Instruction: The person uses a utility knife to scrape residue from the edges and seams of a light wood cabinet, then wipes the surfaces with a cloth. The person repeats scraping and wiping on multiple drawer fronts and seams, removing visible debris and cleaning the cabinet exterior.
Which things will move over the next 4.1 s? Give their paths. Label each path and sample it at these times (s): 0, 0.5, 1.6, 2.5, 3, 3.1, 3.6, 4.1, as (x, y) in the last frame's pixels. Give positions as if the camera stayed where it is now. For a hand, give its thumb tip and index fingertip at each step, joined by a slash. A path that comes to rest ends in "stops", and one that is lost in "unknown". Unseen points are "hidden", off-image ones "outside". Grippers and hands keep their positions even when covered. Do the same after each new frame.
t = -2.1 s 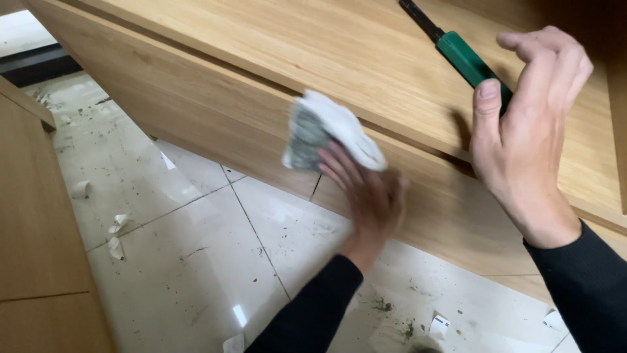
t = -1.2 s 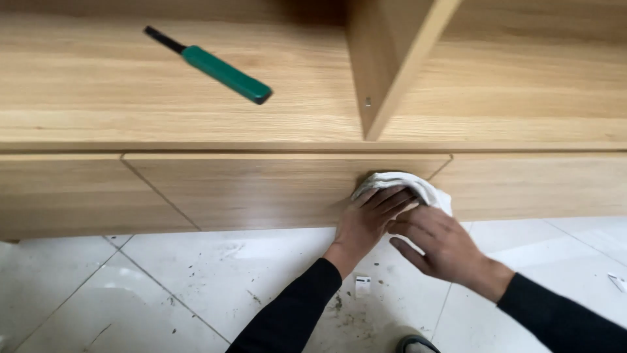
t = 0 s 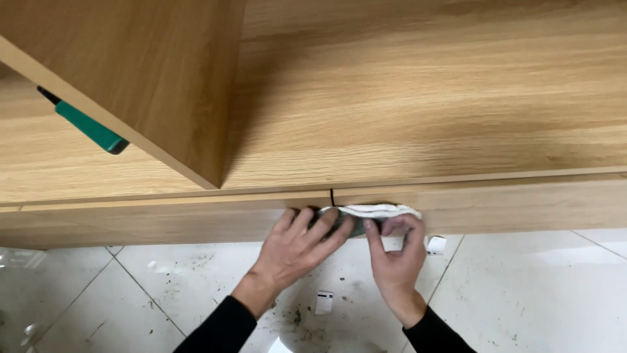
stained white cleaning cloth: (370, 216) (495, 222) (490, 195) (401, 215) (581, 218) (514, 222) (582, 209) (371, 227)
left hand: (328, 226)/(350, 219) (381, 240)/(409, 236) (333, 216)/(343, 207) (340, 234)/(330, 206) (337, 246)/(330, 208) (350, 238)/(337, 209) (349, 229)/(338, 208) (317, 209)/(330, 215)
right hand: (370, 223)/(391, 223) (514, 216)/(547, 211) (433, 199)/(453, 182) (369, 219)/(383, 212) outside/(577, 198) (572, 218)/(523, 201) outside/(579, 164) (468, 212)/(448, 215)

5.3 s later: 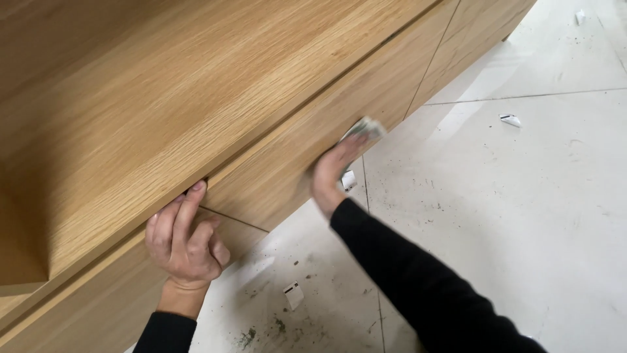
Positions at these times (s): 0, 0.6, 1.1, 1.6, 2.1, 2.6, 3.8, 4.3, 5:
stained white cleaning cloth: (361, 132) outside (488, 34) (484, 55) (471, 84) outside (414, 91) outside (355, 75)
green utility knife: hidden hidden hidden hidden hidden hidden outside outside (418, 285)
light wood cabinet door: (331, 132) (331, 132) (331, 132) (331, 132) (330, 141) (379, 229) (462, 225) stops
left hand: (209, 241)/(214, 224) (232, 223)/(215, 221) (251, 208)/(213, 177) (238, 200)/(209, 176) (235, 204)/(204, 174) (378, 292)/(378, 277) (298, 241)/(269, 213) outside (365, 326)/(351, 298)
right hand: (357, 149)/(369, 137) (467, 12)/outside (523, 2)/(503, 3) (449, 22)/outside (440, 60)/(450, 5) (611, 239)/(580, 227) (405, 86)/(397, 82) outside (409, 298)/(363, 282)

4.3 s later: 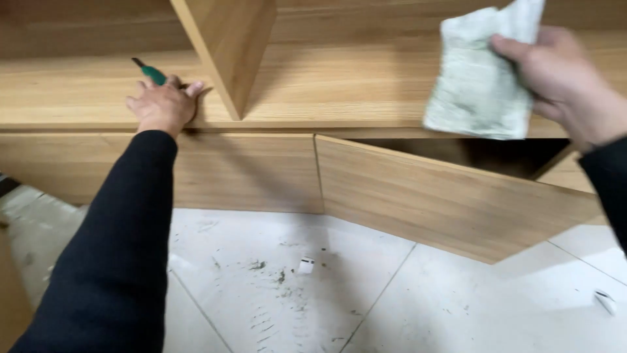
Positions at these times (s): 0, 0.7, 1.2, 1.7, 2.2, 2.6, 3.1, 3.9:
stained white cleaning cloth: (482, 74) (450, 109) (450, 109) (450, 109) (450, 109) (450, 109) (450, 109) (559, 159)
green utility knife: (154, 75) (403, 254) (523, 229) (525, 224) (515, 246) (484, 246) (544, 68) (560, 80)
light wood cabinet door: (441, 199) (441, 199) (457, 183) (448, 188) (446, 183) (441, 178) (430, 199) (418, 187)
left hand: (196, 81)/(177, 85) (347, 288)/(353, 260) (423, 168)/(422, 132) (441, 165)/(424, 138) (435, 162)/(425, 141) (436, 162)/(429, 137) (435, 167)/(428, 142) (421, 172)/(425, 136)
right hand: (490, 48)/(489, 38) (392, 261)/(372, 237) (513, 228)/(513, 235) (513, 222)/(535, 239) (487, 248)/(514, 256) (474, 248)/(480, 246) (537, 67)/(562, 70) (560, 167)/(540, 140)

